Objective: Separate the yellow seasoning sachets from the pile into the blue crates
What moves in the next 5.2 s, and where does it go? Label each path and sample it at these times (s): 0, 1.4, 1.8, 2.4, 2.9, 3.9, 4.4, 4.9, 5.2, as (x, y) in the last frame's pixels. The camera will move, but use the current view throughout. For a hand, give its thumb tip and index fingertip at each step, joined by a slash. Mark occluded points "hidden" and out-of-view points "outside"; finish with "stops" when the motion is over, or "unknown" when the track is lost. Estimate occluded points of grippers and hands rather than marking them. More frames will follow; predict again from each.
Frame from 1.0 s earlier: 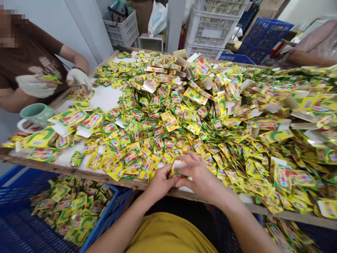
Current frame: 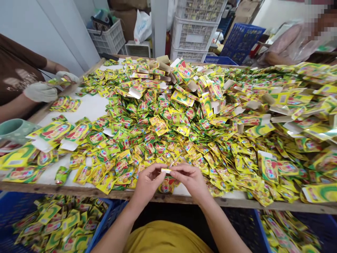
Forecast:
small yellow-green carton: (167, 181) (91, 226) hidden hidden hidden hidden hidden hidden hidden
bunch of green-yellow sachets: hidden (190, 164) (178, 165) (182, 165) (184, 168) (185, 171) (177, 188) (186, 181) (191, 177)
left hand: (166, 172)/(168, 168) (103, 207)/(106, 203) unknown
right hand: (171, 173)/(170, 170) (189, 164)/(188, 164) (182, 164)/(174, 165) (186, 165)/(189, 165) (185, 169)/(186, 168) (191, 172)/(190, 167) (182, 187)/(176, 186) unknown

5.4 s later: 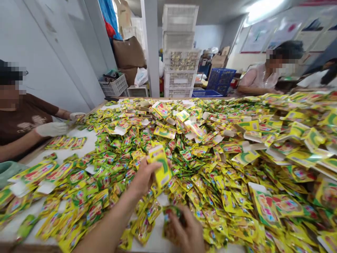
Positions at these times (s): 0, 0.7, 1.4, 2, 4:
small yellow-green carton: (160, 166) (166, 209) (161, 223) (160, 233) outside
bunch of green-yellow sachets: (172, 219) (171, 210) hidden hidden hidden
left hand: (165, 164)/(165, 159) (161, 206)/(161, 204) (165, 233)/(163, 226) (157, 229)/(160, 220) outside
right hand: (178, 211)/(177, 207) (168, 204)/(169, 202) (152, 249)/(156, 240) (162, 230)/(158, 225) (178, 171)/(175, 167)

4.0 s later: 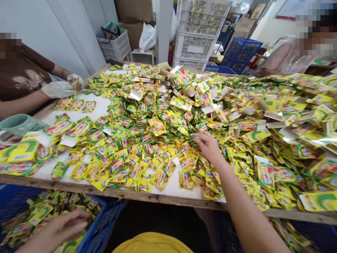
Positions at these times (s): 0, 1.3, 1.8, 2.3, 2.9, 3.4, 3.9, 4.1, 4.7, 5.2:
small yellow-green carton: (181, 104) (181, 104) (183, 103) (175, 132) (178, 170) (174, 178) (169, 178) (171, 177) (171, 184) (170, 181)
bunch of green-yellow sachets: (196, 140) hidden hidden (209, 172) (188, 165) (177, 171) hidden hidden hidden hidden
left hand: (87, 222)/(92, 218) (155, 101)/(155, 96) (179, 106)/(184, 100) (179, 138)/(174, 133) (180, 171)/(175, 175) (184, 181)/(181, 173) (176, 187)/(178, 171) (178, 187)/(179, 176) (169, 181)/(174, 178) (169, 178)/(171, 173)

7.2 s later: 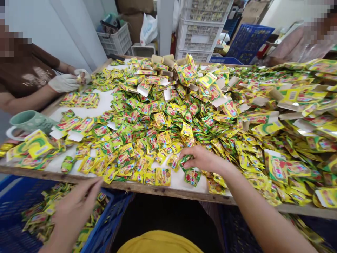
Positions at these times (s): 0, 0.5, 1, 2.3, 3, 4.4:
small yellow-green carton: hidden hidden (164, 87) (180, 176) stops
bunch of green-yellow sachets: (185, 161) (173, 160) (179, 169) (179, 170) hidden hidden
left hand: (100, 185)/(102, 179) (158, 135)/(162, 136) (169, 89)/(168, 90) (187, 177)/(182, 175) (177, 173)/(182, 171) (179, 168)/(182, 166)
right hand: (185, 165)/(179, 163) (175, 166)/(171, 158) (180, 171)/(174, 166) (189, 168)/(179, 168) (183, 173)/(181, 168) (182, 168)/(180, 167)

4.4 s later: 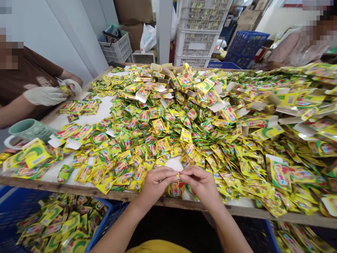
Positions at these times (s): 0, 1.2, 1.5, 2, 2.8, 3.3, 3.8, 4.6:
small yellow-green carton: (213, 100) (213, 100) (213, 100) (217, 100) (182, 178) (180, 187) (182, 189) (182, 186)
bunch of green-yellow sachets: hidden (195, 187) (193, 187) (195, 178) (197, 161) (185, 172) (186, 182) hidden
left hand: (178, 178)/(182, 175) (131, 231)/(135, 230) (170, 188)/(174, 187) (218, 106)/(226, 101) (189, 178)/(185, 173) (188, 185)/(182, 183) (188, 190)/(186, 187) (184, 187)/(185, 187)
right hand: (181, 177)/(180, 176) (201, 192)/(194, 191) (194, 187)/(189, 184) unknown

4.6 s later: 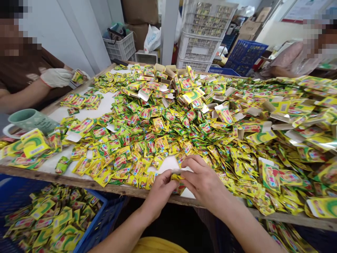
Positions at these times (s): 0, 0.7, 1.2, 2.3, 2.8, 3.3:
heap of open yellow cartons: (174, 84) (174, 84) (174, 84) (174, 84) (174, 84) (162, 88)
left hand: (180, 181)/(181, 182) (176, 178)/(183, 177) (176, 173)/(178, 167) unknown
right hand: (180, 177)/(179, 181) (187, 179)/(183, 178) (182, 174)/(180, 171) (253, 155)/(248, 152) unknown

